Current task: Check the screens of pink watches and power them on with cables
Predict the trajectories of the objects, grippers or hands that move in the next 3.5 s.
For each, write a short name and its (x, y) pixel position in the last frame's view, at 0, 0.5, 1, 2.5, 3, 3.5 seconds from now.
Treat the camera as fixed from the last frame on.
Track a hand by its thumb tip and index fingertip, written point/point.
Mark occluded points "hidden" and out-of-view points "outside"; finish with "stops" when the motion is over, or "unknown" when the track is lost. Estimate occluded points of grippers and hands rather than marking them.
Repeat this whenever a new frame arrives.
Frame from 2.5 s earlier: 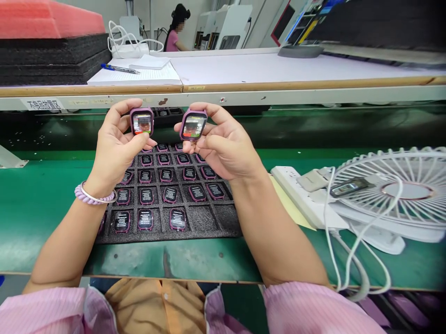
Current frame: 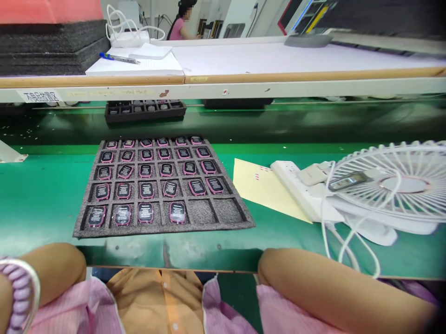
pink smartwatch: hidden (184, 172) (204, 206) hidden outside hidden
pink smartwatch: hidden (256, 199) (248, 206) hidden outside hidden
black foam tray of watches: (159, 184) (159, 184) (159, 184) hidden outside hidden

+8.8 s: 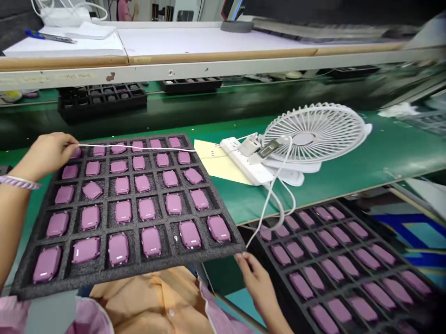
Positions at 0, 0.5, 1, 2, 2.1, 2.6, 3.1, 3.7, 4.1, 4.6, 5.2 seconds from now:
black foam tray of watches: (132, 206) (132, 207) (150, 214) stops
white charging cable: (150, 148) (147, 142) (151, 151) (149, 147) (148, 146) (156, 142) (158, 140) (144, 149) (137, 152) (148, 138) (151, 140)
white charging cable: (262, 218) hidden hidden (214, 152) (214, 152) hidden hidden (176, 154) (175, 151) (173, 148) (170, 145)
pink smartwatch: (75, 152) (79, 162) (83, 170) (85, 169) (83, 168) (81, 169) (83, 169) (85, 171) (84, 171) hidden hidden
pink smartwatch: (99, 149) (102, 153) (110, 165) stops
pink smartwatch: (118, 148) (121, 151) (131, 162) stops
pink smartwatch: (137, 146) (140, 149) (150, 159) stops
pink smartwatch: (155, 144) (158, 147) (172, 157) stops
pink smartwatch: (175, 142) (177, 143) (183, 153) (186, 151) (186, 152) (188, 151) (189, 151) hidden hidden hidden hidden
pink smartwatch: (70, 172) (75, 181) (81, 191) stops
pink smartwatch: (93, 168) (95, 173) (106, 186) stops
pink smartwatch: (118, 166) (122, 170) (133, 183) stops
pink smartwatch: (139, 162) (142, 166) (154, 178) stops
pink smartwatch: (162, 160) (167, 163) (179, 174) stops
pink smartwatch: (183, 157) (187, 159) (199, 170) stops
left hand: (77, 148)/(76, 148) (88, 145)/(87, 148) (85, 154)/(86, 157) (86, 172)/(89, 165) (86, 166)/(88, 162) (83, 153)/(87, 166) (86, 156)/(87, 167) (84, 159)/(84, 172) (83, 157)/(85, 162) (114, 171)/(114, 169) (112, 153)/(112, 164)

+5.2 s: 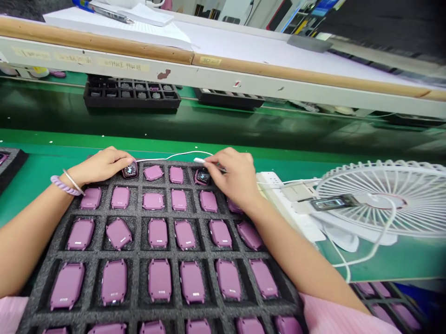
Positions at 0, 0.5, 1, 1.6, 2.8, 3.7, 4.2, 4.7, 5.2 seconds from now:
white charging cable: (185, 153) (188, 153) (175, 156) (163, 161) (166, 159) (172, 177) (175, 161) (182, 171) (179, 177)
white charging cable: (203, 162) (242, 191) (209, 175) (177, 159) (160, 171) (223, 178) (186, 168) (247, 199) (245, 208)
left hand: (135, 159)/(130, 169) (135, 158)/(129, 171) (134, 159)/(130, 171) (135, 159)/(133, 170) (134, 162)/(135, 167) (93, 205)/(95, 206) (93, 184)/(95, 185) (102, 189)/(98, 194) (103, 187)/(98, 194)
right hand: (205, 163)/(201, 166) (191, 172)/(186, 174) (185, 168)/(184, 174) (178, 164)/(175, 164) (161, 169)/(160, 175) (160, 168)/(155, 171) (190, 166)/(187, 172) (250, 201)/(247, 204) (251, 210)/(245, 211)

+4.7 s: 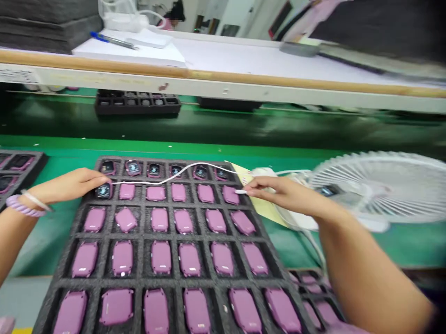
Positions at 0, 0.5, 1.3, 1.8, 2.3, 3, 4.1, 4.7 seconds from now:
white charging cable: (185, 169) (182, 174) (185, 162) (185, 162) (185, 162) (185, 162) (193, 153) (188, 155)
white charging cable: (244, 192) (243, 201) (245, 190) (245, 191) (245, 191) (244, 191) (214, 197) hidden
left hand: (117, 181)/(111, 188) (116, 180)/(111, 188) (112, 169)/(112, 166) (114, 170)/(112, 162) (119, 176)/(112, 163) (115, 173)/(106, 157) (134, 189)/(134, 180) (134, 178)/(133, 188)
right hand: (245, 192)/(245, 198) (248, 201)/(244, 204) (234, 192)/(231, 192) (235, 191)/(231, 192) (235, 191)/(230, 191) (236, 191)/(230, 190) (218, 195)/(213, 198) (215, 190)/(210, 194)

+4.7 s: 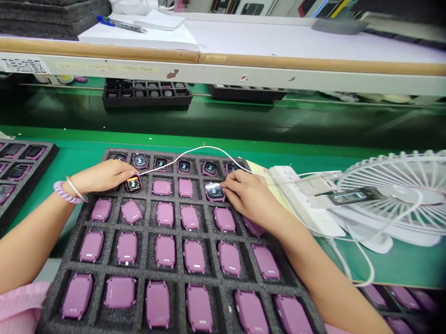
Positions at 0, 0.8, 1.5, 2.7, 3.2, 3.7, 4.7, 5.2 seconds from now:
white charging cable: (195, 148) (203, 143) (207, 152) hidden hidden (201, 147) (190, 149) (168, 172)
white charging cable: hidden hidden hidden hidden hidden (240, 182) (230, 173) (194, 165)
pink smartwatch: (133, 184) hidden hidden hidden hidden hidden hidden (124, 179)
pink smartwatch: (162, 187) (164, 187) (163, 200) hidden hidden (162, 191) (150, 183) (149, 182)
pink smartwatch: (185, 187) (185, 187) (185, 187) hidden hidden (188, 192) (175, 183) (175, 183)
pink smartwatch: (215, 191) (214, 190) (217, 191) hidden hidden hidden hidden (202, 185)
left hand: (137, 172)/(137, 182) (165, 183)/(166, 184) (169, 192)/(163, 194) unknown

